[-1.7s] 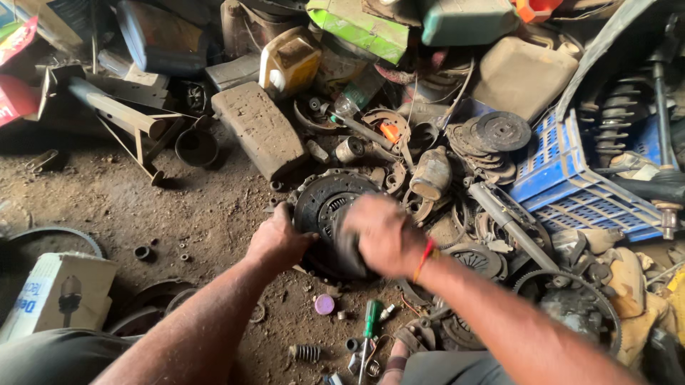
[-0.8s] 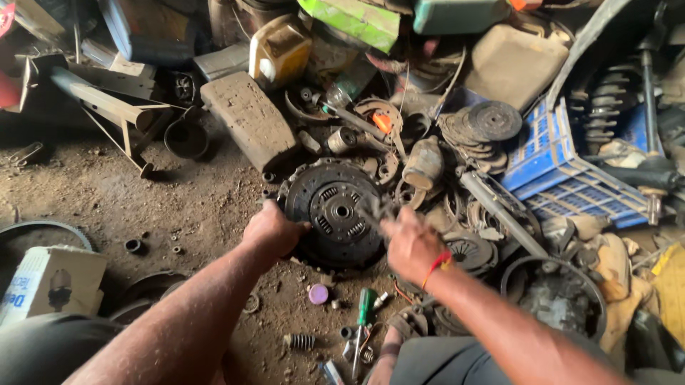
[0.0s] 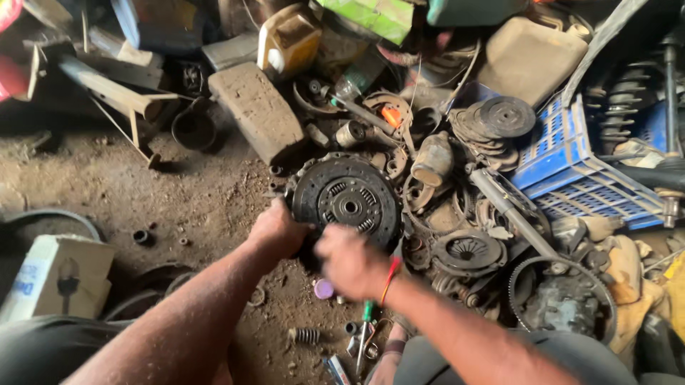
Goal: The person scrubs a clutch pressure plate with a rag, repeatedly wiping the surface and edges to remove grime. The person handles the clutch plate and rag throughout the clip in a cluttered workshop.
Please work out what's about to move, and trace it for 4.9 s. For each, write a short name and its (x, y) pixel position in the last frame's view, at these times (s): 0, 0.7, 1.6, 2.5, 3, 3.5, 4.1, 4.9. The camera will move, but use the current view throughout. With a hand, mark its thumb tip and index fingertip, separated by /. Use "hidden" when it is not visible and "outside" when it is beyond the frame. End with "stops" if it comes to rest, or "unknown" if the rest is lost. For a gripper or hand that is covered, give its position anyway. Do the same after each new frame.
dirty grey-brown rag: (311, 255) (341, 202) (341, 208) (396, 211) (422, 212) (391, 266) (393, 239) (390, 252)
left hand: (314, 227)/(283, 209) (311, 232)/(280, 214) (315, 228)/(289, 214) (313, 229)/(286, 213) (317, 231)/(283, 207) (314, 239)/(301, 192) (335, 231)/(321, 211) (322, 195)/(303, 174)
right hand: (339, 245)/(332, 246) (352, 193)/(341, 194) (363, 230)/(351, 227) (369, 178)/(350, 176) (425, 196)/(420, 202) (388, 237)/(385, 224) (402, 211)/(396, 206) (396, 230)/(390, 213)

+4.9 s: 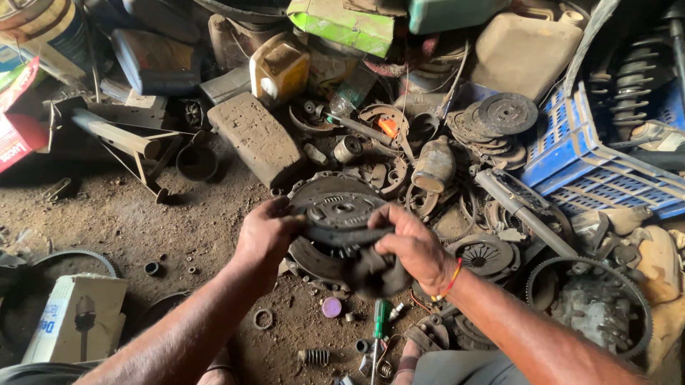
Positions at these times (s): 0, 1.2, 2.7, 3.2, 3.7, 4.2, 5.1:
dark round clutch disc with springs: (338, 219) (338, 236) (342, 226) (340, 225) (339, 226) (331, 226) (332, 231)
dirty grey-brown rag: (377, 269) (397, 275) (348, 172) (336, 183) (323, 184) (399, 228) (307, 207)
left hand: (303, 217)/(286, 196) (317, 292)/(267, 213) (342, 310)/(363, 259) (345, 313)/(362, 261) (337, 306)/(360, 257) (332, 286)/(322, 225) (317, 286)/(281, 214)
right hand: (381, 246)/(374, 229) (386, 282)/(407, 238) (363, 169)/(346, 171) (363, 192)/(345, 198) (370, 183)/(341, 177) (417, 214)/(393, 204) (316, 247)/(303, 237)

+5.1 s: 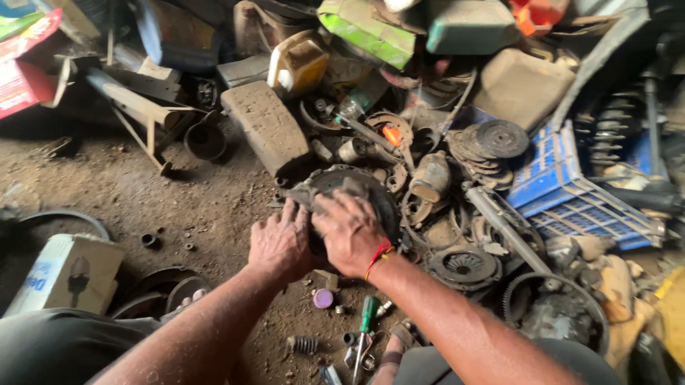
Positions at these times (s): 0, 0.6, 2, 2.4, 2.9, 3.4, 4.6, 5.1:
dirty grey-brown rag: (326, 195) (428, 223) (354, 190) (385, 227) (360, 195) (355, 189) (349, 180) (352, 190)
left hand: (328, 269)/(300, 198) (331, 273)/(300, 196) (337, 273)/(310, 199) (337, 270)/(311, 196) (339, 270)/(315, 199) (339, 269)/(312, 197) (335, 264)/(316, 199) (336, 261)/(319, 197)
right hand: (331, 233)/(318, 222) (431, 214)/(427, 203) (349, 199)/(348, 196) (392, 208)/(390, 209) (351, 218)/(355, 203) (339, 221)/(354, 200) (337, 208)/(345, 182) (326, 228)/(333, 200)

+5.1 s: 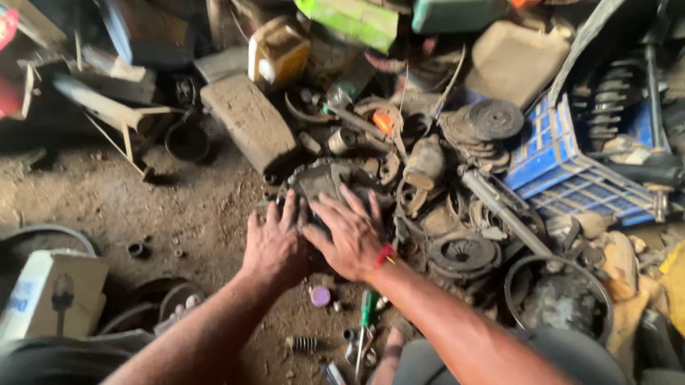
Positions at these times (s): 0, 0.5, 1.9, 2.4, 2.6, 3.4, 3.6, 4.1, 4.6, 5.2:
dirty grey-brown rag: (337, 184) (338, 190) (376, 199) (373, 200) (382, 195) (373, 211) (382, 204) (367, 216) (367, 229) (368, 247)
left hand: (326, 260)/(303, 194) (329, 263)/(300, 194) (333, 265)/(298, 193) (331, 264)/(299, 191) (331, 263)/(299, 190) (335, 259)/(308, 190) stops
right hand: (312, 226)/(320, 195) (319, 241)/(326, 206) (358, 259)/(367, 215) (373, 229)/(375, 204) (394, 206)/(396, 206) (380, 220)/(366, 221) (382, 219)/(367, 217) (379, 231)/(366, 225) (358, 225)/(345, 214) (376, 220)/(373, 220)

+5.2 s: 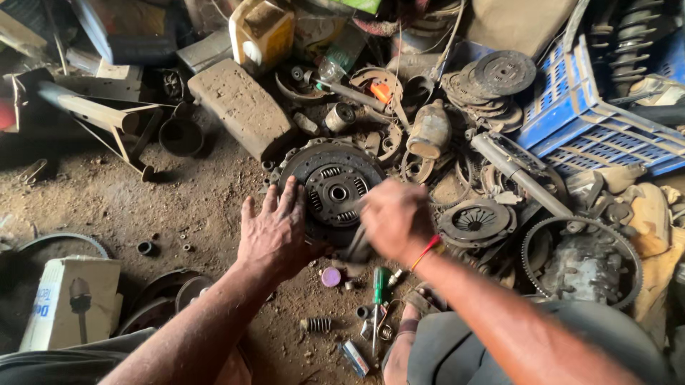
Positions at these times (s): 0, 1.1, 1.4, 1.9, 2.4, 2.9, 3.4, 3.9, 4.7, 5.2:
dirty grey-brown rag: (361, 240) (386, 226) (369, 191) (369, 168) (377, 166) (393, 148) (386, 162) (378, 177) (372, 177) (323, 179)
right hand: (367, 210)/(364, 210) (397, 197)/(385, 200) (372, 209)/(359, 205) (383, 177)/(369, 175) (390, 167)/(373, 170) (356, 163)/(339, 159) (334, 171)/(316, 171) (322, 187)/(308, 187) (339, 228)/(334, 229) (330, 188)/(324, 176)

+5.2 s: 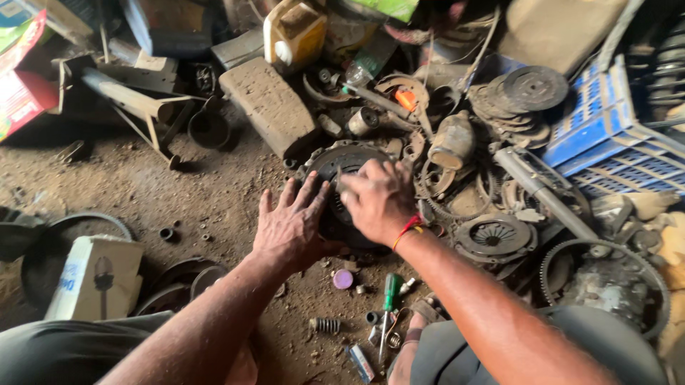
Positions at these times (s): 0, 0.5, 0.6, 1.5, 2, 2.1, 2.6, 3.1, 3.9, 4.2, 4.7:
dirty grey-brown rag: (345, 180) (397, 180) (398, 176) (428, 168) (402, 198) (404, 203) (397, 213) hidden hidden hidden (408, 177)
right hand: (351, 189)/(346, 177) (365, 217)/(348, 215) (372, 208)/(358, 215) (461, 137)/(458, 143) (358, 216)/(355, 209) (358, 224)/(353, 214) (361, 250)/(356, 244) (375, 207)/(365, 205) (388, 208)/(377, 216) (380, 211)/(369, 216) (411, 179)/(401, 177)

